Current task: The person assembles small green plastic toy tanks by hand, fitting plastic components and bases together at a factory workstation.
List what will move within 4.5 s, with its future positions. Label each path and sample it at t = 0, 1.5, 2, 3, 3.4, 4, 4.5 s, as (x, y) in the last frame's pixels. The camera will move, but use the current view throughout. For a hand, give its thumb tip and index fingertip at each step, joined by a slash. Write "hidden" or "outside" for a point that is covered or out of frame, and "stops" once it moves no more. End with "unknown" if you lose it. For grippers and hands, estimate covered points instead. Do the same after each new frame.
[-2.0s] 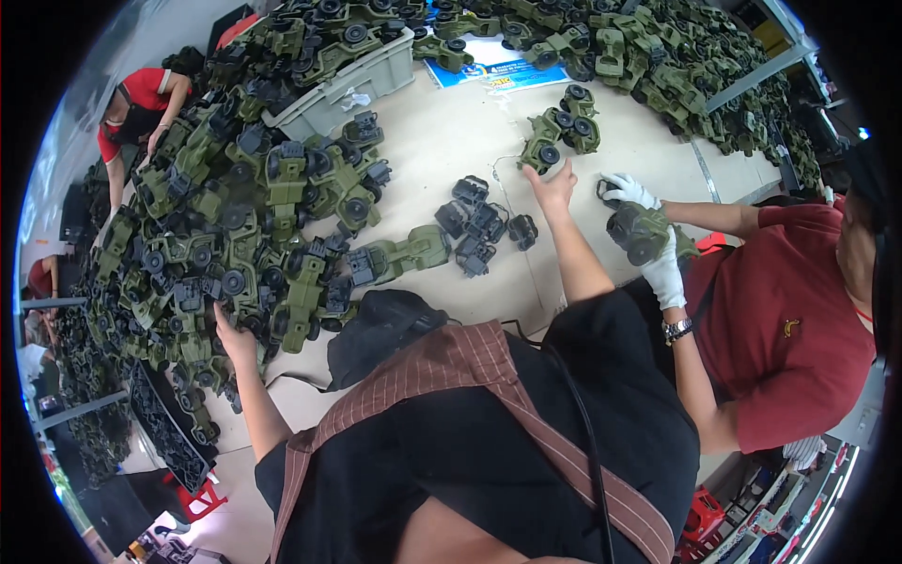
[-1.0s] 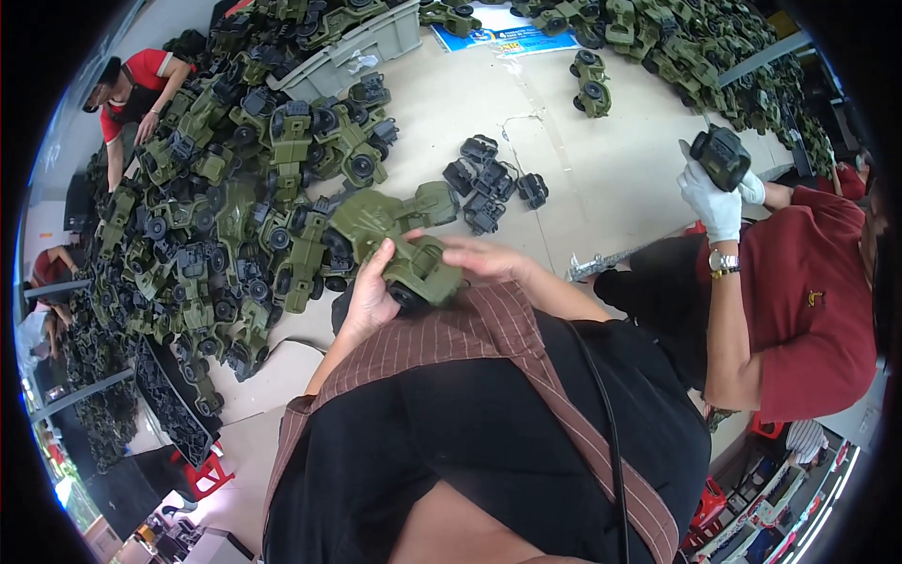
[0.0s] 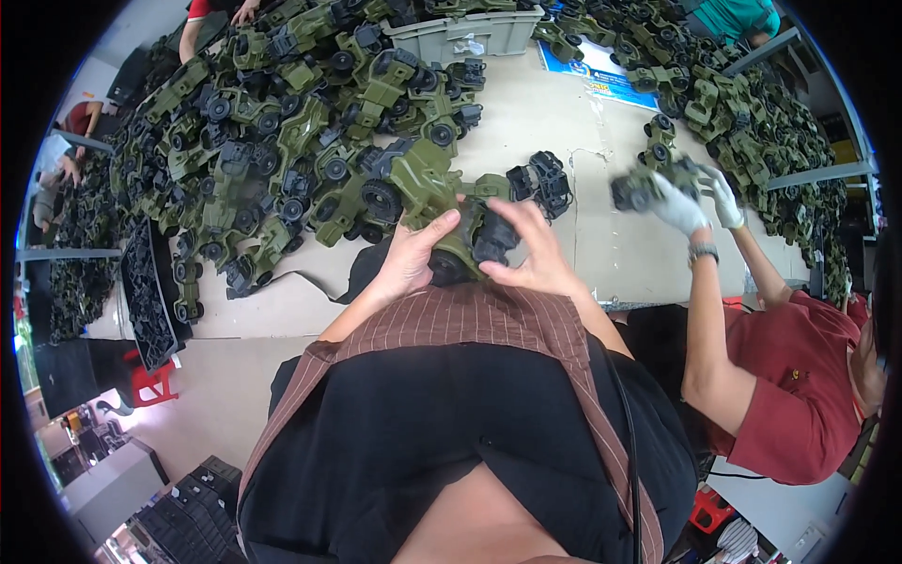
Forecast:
green toy jeep: (430, 209) (429, 223) (431, 224) (463, 260) (460, 248) (283, 70) hidden
black plastic seat frame: (495, 237) (487, 262) (487, 257) (503, 258) (497, 241) hidden hidden
left hand: (456, 215)/(459, 197) (449, 225)/(454, 215) (444, 216)/(455, 215) (464, 294)/(470, 236) (465, 281)/(466, 221) (284, 94)/(274, 73) (275, 171)/(271, 147)
right hand: (492, 267)/(500, 202) (483, 293)/(479, 238) (483, 287)/(478, 231) (517, 218)/(477, 227) (510, 205)/(479, 216) (524, 203)/(513, 205) (559, 75)/(589, 63)

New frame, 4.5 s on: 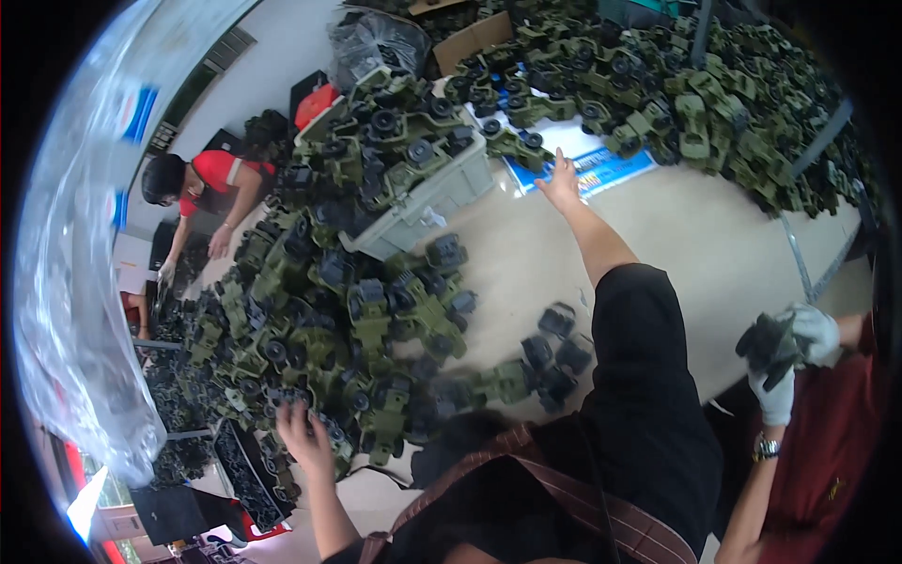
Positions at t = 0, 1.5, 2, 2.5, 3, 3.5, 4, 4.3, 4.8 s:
green toy jeep: (516, 148) (428, 402) (452, 383) (455, 383) (469, 380) (472, 380) (481, 390) (477, 372) (509, 411)
black plastic seat frame: (537, 351) (541, 330) (546, 414) (516, 441) (503, 462) (500, 461) (499, 459) (506, 462) (517, 467)
left hand: (312, 421)/(301, 405) (421, 444)/(432, 413) (438, 438)/(456, 408) (441, 464)/(450, 434) (452, 471)/(455, 443) (451, 470)/(452, 439) (459, 470)/(467, 446) (440, 459)/(432, 416) (490, 491)/(460, 461)
right hand: (539, 184)/(561, 151) (540, 342)/(548, 339) (556, 421)/(553, 425) (506, 469)/(508, 421) (491, 484)/(490, 446) (493, 479)/(490, 448) (495, 478)/(489, 452) (495, 452)/(493, 423) (511, 435)/(493, 435)

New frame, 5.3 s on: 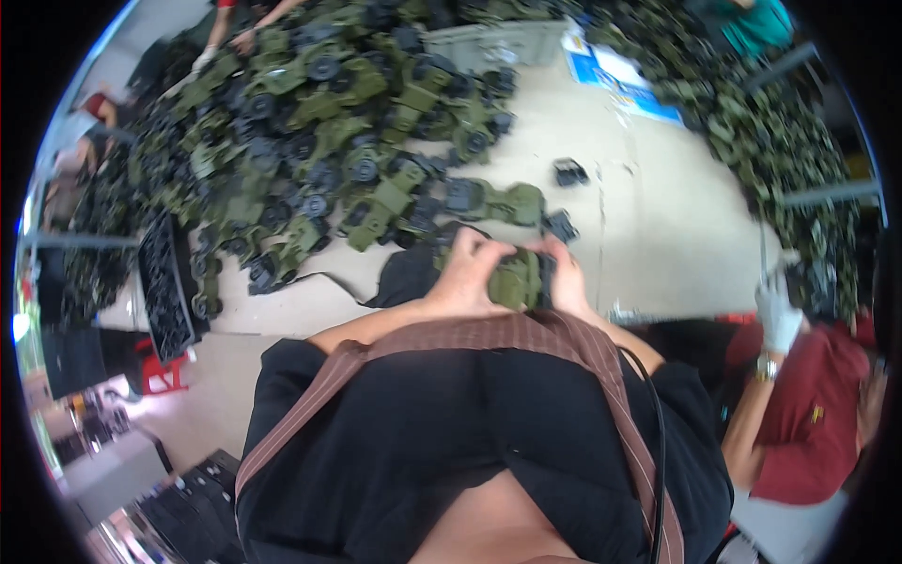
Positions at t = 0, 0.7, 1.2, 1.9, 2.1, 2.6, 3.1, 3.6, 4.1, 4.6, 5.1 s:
green toy jeep: (507, 278) (270, 26) hidden hidden hidden hidden hidden hidden hidden hidden hidden
green toy jeep: hidden hidden (696, 94) (697, 91) (697, 98) (660, 168) (625, 165) (517, 185) (455, 228) (489, 228) (486, 236)
black plastic seat frame: hidden hidden (564, 232) (564, 232) (564, 232) (564, 232) (564, 232) (562, 232) (560, 231) (550, 240) (534, 253)
left hand: (516, 307)/(511, 249) (283, 45)/(247, 17) (227, 129)/(197, 102) (246, 273)/(220, 270) (262, 264)/(237, 251) (296, 234)/(281, 206) (325, 254)/(316, 232) (498, 223)/(492, 195) (436, 224)/(454, 220) (480, 233)/(491, 219) (488, 247)/(489, 216)
right hand: (553, 243)/(525, 252) (545, 231)/(533, 233) (627, 187)/(621, 187) (676, 95)/(709, 117) (679, 106)/(706, 121) (633, 183)/(661, 161) (608, 194)/(632, 179) (519, 225)/(541, 203) (555, 249)/(578, 230) (573, 235)/(557, 216) (525, 275)/(542, 217)

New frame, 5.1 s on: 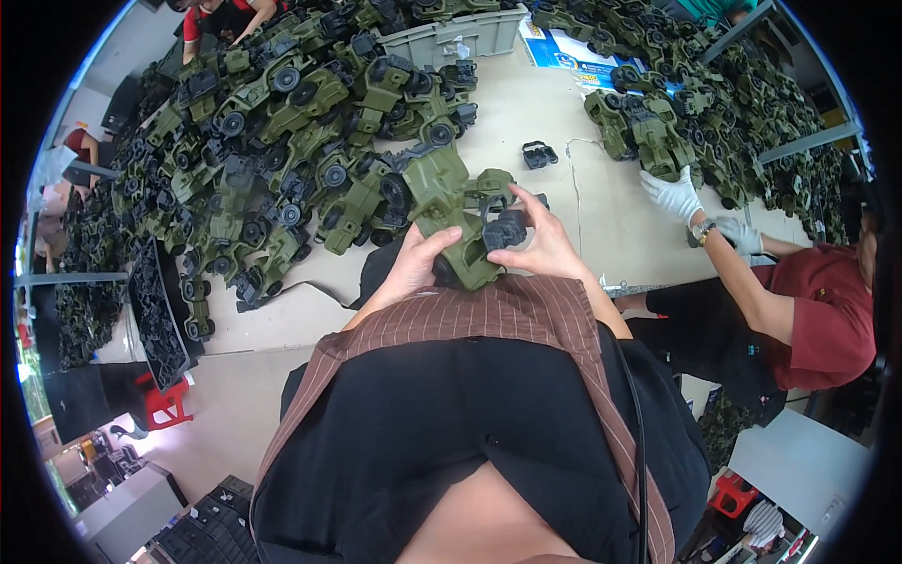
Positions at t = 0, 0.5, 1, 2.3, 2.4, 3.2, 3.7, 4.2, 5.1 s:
green toy jeep: (448, 214) (419, 208) (424, 207) (479, 252) (474, 254) (328, 21) (338, 32) hidden hidden
green toy jeep: (610, 125) (610, 125) (610, 125) (610, 125) (610, 125) (610, 125) (611, 126) (501, 207) (411, 189)
black plastic seat frame: (505, 231) (486, 243) (488, 246) (510, 251) (510, 255) hidden hidden hidden hidden
black plastic seat frame: (536, 206) (536, 206) (536, 206) (536, 206) (536, 206) (536, 206) (536, 206) (525, 211) (494, 226)
left hand: (457, 230)/(456, 201) (444, 220)/(441, 197) (450, 221)/(445, 197) (483, 285)/(482, 230) (481, 286)/(490, 236) (327, 51)/(344, 13) (326, 74)/(345, 47) (480, 187)/(504, 202) (431, 216)/(424, 177)
right hand: (499, 254)/(509, 196) (483, 274)/(481, 213) (485, 269)/(482, 215) (511, 212)/(486, 225) (518, 219)/(492, 238) (530, 175)/(532, 162) (606, 159)/(630, 139) (552, 205)/(505, 168) (486, 255)/(488, 198)

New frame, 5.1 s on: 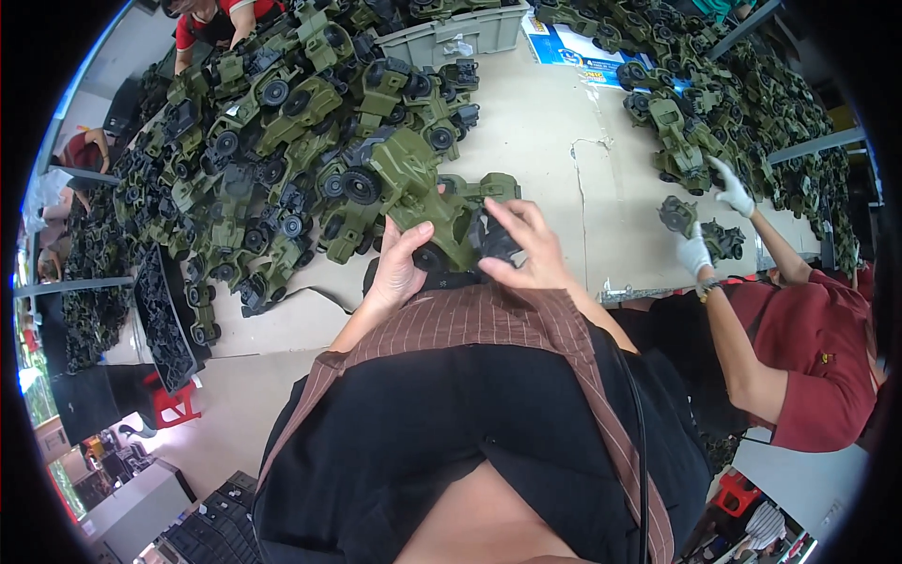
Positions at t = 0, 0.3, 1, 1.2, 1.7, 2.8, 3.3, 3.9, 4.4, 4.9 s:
green toy jeep: (411, 197) (419, 205) (428, 210) (435, 211) (477, 244) (335, 40) hidden hidden hidden hidden
black plastic seat frame: (496, 237) (492, 238) (492, 247) (492, 250) (522, 254) hidden hidden hidden hidden hidden
left hand: (432, 227)/(425, 185) (440, 238)/(430, 191) (455, 245)/(446, 209) (457, 248)/(443, 207) (476, 273)/(462, 201) (360, 89)/(331, 51) (216, 107)/(193, 87) (296, 178)/(279, 152) (328, 174)/(321, 149) (338, 174)/(333, 146)
right hand: (488, 265)/(490, 207) (482, 268)/(485, 210) (483, 279)/(483, 223) (484, 281)/(482, 229) (531, 212)/(494, 238) (542, 216)/(511, 222) (719, 258)/(736, 253) (763, 284)/(781, 290) (785, 274)/(773, 274) (780, 275)/(768, 274)

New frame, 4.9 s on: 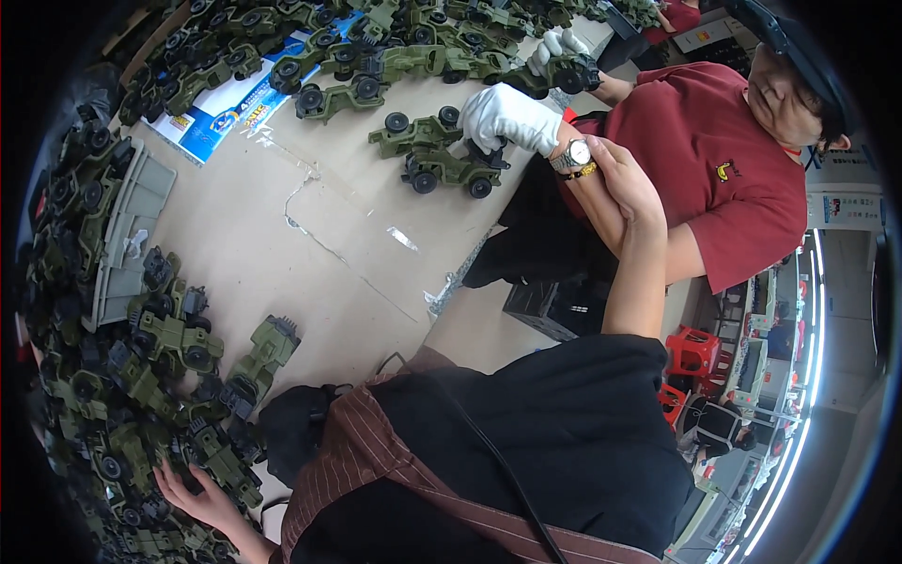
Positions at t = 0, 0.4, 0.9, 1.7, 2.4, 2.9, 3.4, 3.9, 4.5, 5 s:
green toy jeep: (340, 97) (340, 97) (339, 96) (338, 185) (268, 472) (299, 561) outside (360, 557) outside outside
black tray of plastic parts: outside outside outside outside outside outside outside outside outside (210, 561)
left hand: (186, 470)/(163, 462) (189, 463)/(165, 452) (251, 433)/(226, 418) (264, 421)/(244, 406) (271, 485)/(267, 452) outside/(284, 542) outside/(327, 558) (365, 558)/(353, 548) outside outside/(274, 563)
right hand: (589, 140)/(573, 144) (594, 151)/(606, 137) (345, 119)/(360, 95) (369, 168)/(351, 166) (238, 436)/(249, 456) (249, 543)/(253, 539) outside outside/(218, 562) outside (197, 387)/(191, 385)

